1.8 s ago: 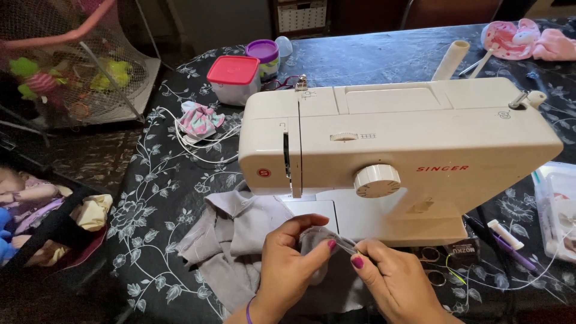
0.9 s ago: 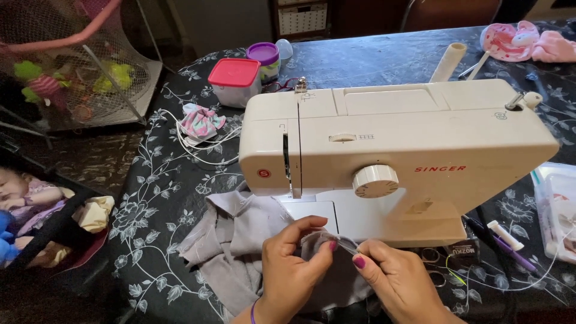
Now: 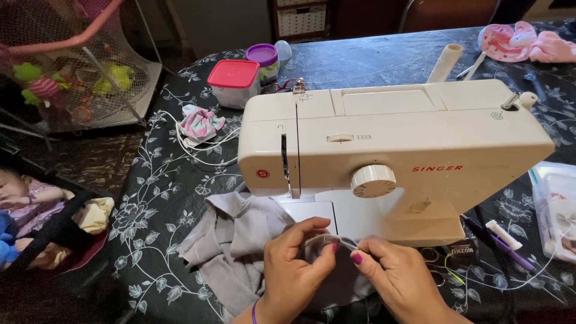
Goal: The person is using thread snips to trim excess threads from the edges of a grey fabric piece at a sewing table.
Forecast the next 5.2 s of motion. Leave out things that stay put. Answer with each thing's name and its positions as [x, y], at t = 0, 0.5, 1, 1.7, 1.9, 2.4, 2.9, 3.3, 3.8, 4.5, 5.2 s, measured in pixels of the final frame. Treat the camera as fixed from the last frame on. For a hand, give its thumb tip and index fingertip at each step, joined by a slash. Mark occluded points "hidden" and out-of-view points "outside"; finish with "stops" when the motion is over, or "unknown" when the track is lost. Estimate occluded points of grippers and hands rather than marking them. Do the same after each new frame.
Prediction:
left hand: [330, 247]/[327, 224] [327, 245]/[325, 224] [333, 248]/[332, 226] [331, 255]/[335, 229] [331, 254]/[333, 229] [334, 247]/[335, 248] stops
right hand: [356, 253]/[361, 267] [357, 255]/[361, 270] [353, 259]/[354, 243] [354, 258]/[350, 240] [359, 258]/[346, 242] [362, 252]/[350, 241] [360, 254]/[366, 272] [361, 253]/[364, 269] [362, 257]/[366, 270] [359, 252]/[364, 267] [363, 249]/[369, 271]

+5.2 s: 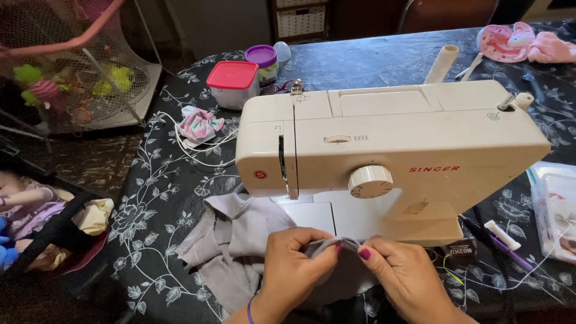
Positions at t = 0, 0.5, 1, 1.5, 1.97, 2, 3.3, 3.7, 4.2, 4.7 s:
yellow-green thread snips: hidden [360, 257] [356, 251] [363, 242] hidden hidden hidden hidden [360, 256] [359, 248]
right hand: [362, 249]/[369, 272] [354, 260]/[346, 244] [355, 262]/[346, 249] [350, 252]/[346, 245] [361, 255]/[357, 270] [361, 255]/[356, 269] [359, 251]/[363, 274] [364, 251]/[378, 277] [353, 259]/[345, 243] [353, 257]/[352, 236]

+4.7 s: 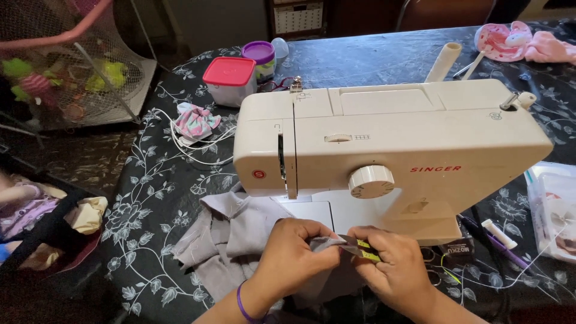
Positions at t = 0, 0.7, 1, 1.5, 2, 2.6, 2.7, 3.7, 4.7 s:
grey fabric piece: [248, 246] [247, 237] [253, 230] stops
yellow-green thread snips: [359, 248] [368, 236] [375, 243] hidden hidden hidden hidden hidden hidden
left hand: [341, 250]/[338, 248] [352, 255]/[344, 247] [350, 236]/[348, 243] [342, 226]/[343, 245] [347, 231]/[348, 247] [347, 230]/[347, 247] [347, 228]/[347, 246] [343, 238]/[350, 246] [348, 240]/[352, 242]
right hand: [353, 257]/[352, 236] [365, 247]/[355, 248] [386, 249]/[367, 258] [376, 257]/[367, 263] [377, 256]/[372, 266] [382, 255]/[377, 272] [378, 255]/[374, 273] [376, 254]/[371, 266] [373, 251]/[373, 259]

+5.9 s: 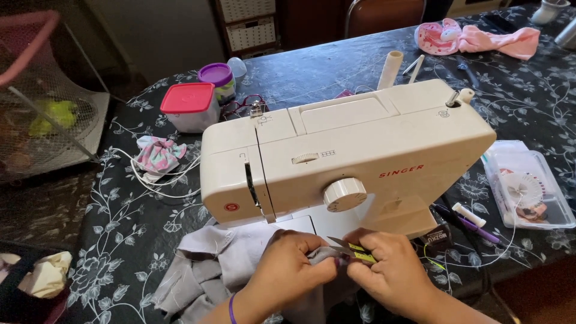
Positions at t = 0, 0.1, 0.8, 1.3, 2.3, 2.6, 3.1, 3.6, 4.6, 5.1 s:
yellow-green thread snips: [353, 251] [354, 248] hidden hidden [373, 264] [360, 260] [358, 252] [364, 242] hidden hidden
left hand: [332, 264]/[320, 271] [332, 266]/[317, 271] [328, 239]/[327, 262] [330, 245]/[305, 268] [332, 248]/[329, 268] [330, 253]/[327, 274] [333, 265]/[330, 269] [334, 250]/[336, 260] [329, 244]/[309, 269] [330, 241]/[323, 266]
right hand: [352, 263]/[346, 253] [354, 261]/[350, 263] [367, 262]/[363, 276] [365, 257]/[366, 271] [355, 268]/[354, 253] [347, 266]/[345, 248] [351, 262]/[347, 252] [350, 249]/[347, 253] [365, 253]/[378, 276] [366, 253]/[380, 276]

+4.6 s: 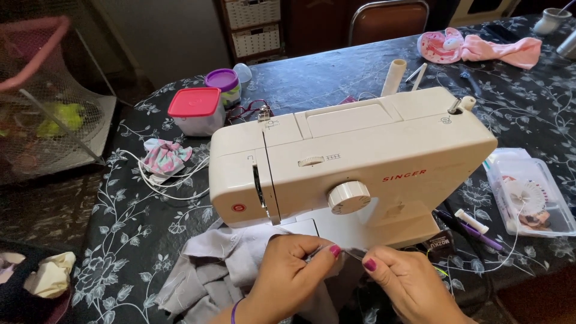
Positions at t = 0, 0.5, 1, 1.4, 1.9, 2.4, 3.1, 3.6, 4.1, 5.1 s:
left hand: [333, 249]/[313, 274] [334, 247]/[326, 271] [336, 249]/[317, 276] [333, 245]/[326, 268] [336, 247]/[326, 272] [338, 250]/[324, 273] [333, 252]/[338, 264] [336, 262]/[340, 260] [333, 248]/[340, 258] [338, 253]/[336, 269]
right hand: [368, 259]/[381, 282] [370, 260]/[383, 282] [368, 257]/[386, 279] [372, 257]/[392, 281] [369, 254]/[387, 279] [367, 253]/[387, 276] [348, 266]/[347, 249] [352, 266]/[351, 250] [374, 268]/[366, 279] [372, 259]/[375, 276]

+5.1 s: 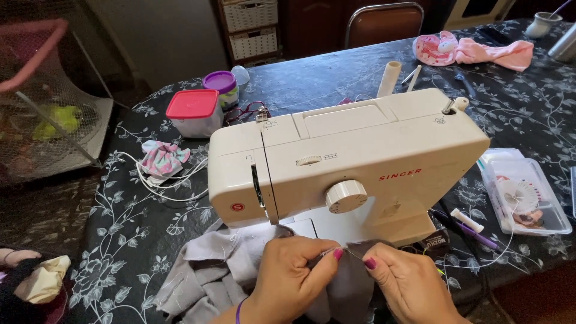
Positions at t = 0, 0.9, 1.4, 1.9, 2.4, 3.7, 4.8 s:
yellow-green thread snips: hidden hidden hidden [381, 266] [362, 260] [361, 253] hidden
left hand: [335, 252]/[334, 268] [335, 249]/[339, 257] [336, 251]/[332, 268] [331, 251]/[336, 262] [329, 252]/[335, 265] [334, 257]/[346, 255] [325, 253]/[335, 259]
right hand: [370, 259]/[372, 276] [371, 258]/[377, 278] [368, 255]/[384, 278] [357, 271]/[360, 255] [352, 266]/[348, 254] [358, 262]/[347, 249] [362, 255]/[364, 270]

